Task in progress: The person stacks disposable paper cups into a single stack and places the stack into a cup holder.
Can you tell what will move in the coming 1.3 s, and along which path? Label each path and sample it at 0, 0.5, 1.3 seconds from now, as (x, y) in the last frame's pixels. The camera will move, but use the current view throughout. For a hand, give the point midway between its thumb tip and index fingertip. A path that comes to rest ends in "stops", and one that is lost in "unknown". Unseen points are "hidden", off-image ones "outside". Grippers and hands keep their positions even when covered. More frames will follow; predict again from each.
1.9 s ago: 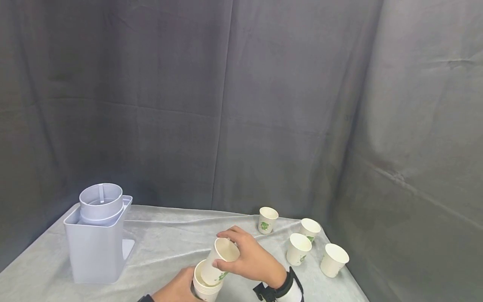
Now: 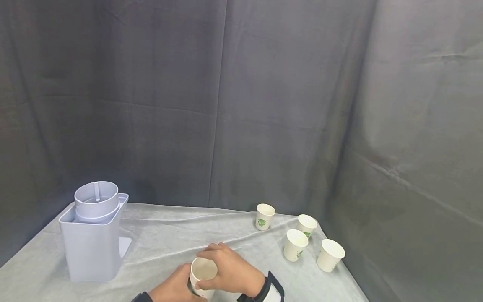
right hand: (200, 265) (200, 263) (220, 222)

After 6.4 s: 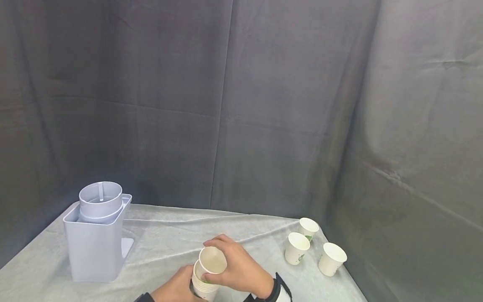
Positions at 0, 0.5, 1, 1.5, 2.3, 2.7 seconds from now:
right hand: (207, 255) (203, 262) (202, 262) (201, 262) (271, 219) (286, 227)

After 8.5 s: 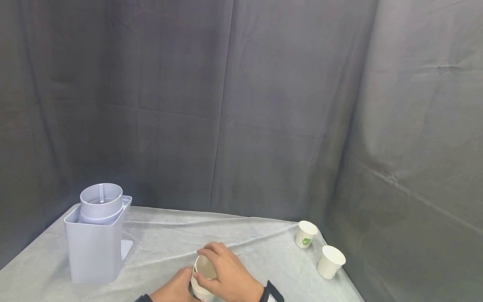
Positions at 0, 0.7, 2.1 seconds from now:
right hand: (201, 256) (199, 259) (316, 229)

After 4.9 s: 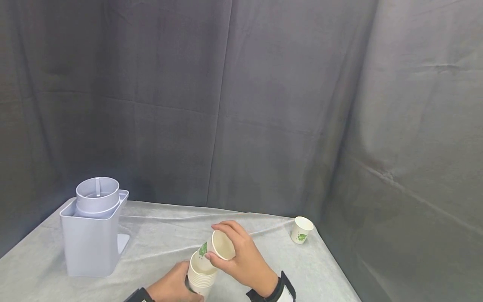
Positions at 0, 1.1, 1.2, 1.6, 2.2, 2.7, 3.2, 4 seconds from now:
white paper cup with green print: (216, 250) (204, 260) (203, 261) (202, 262) (201, 266) (201, 267) (203, 264) (206, 262)
right hand: (212, 236) (199, 248) (199, 249) (197, 252) (196, 252) (196, 253) (199, 251) (267, 213)

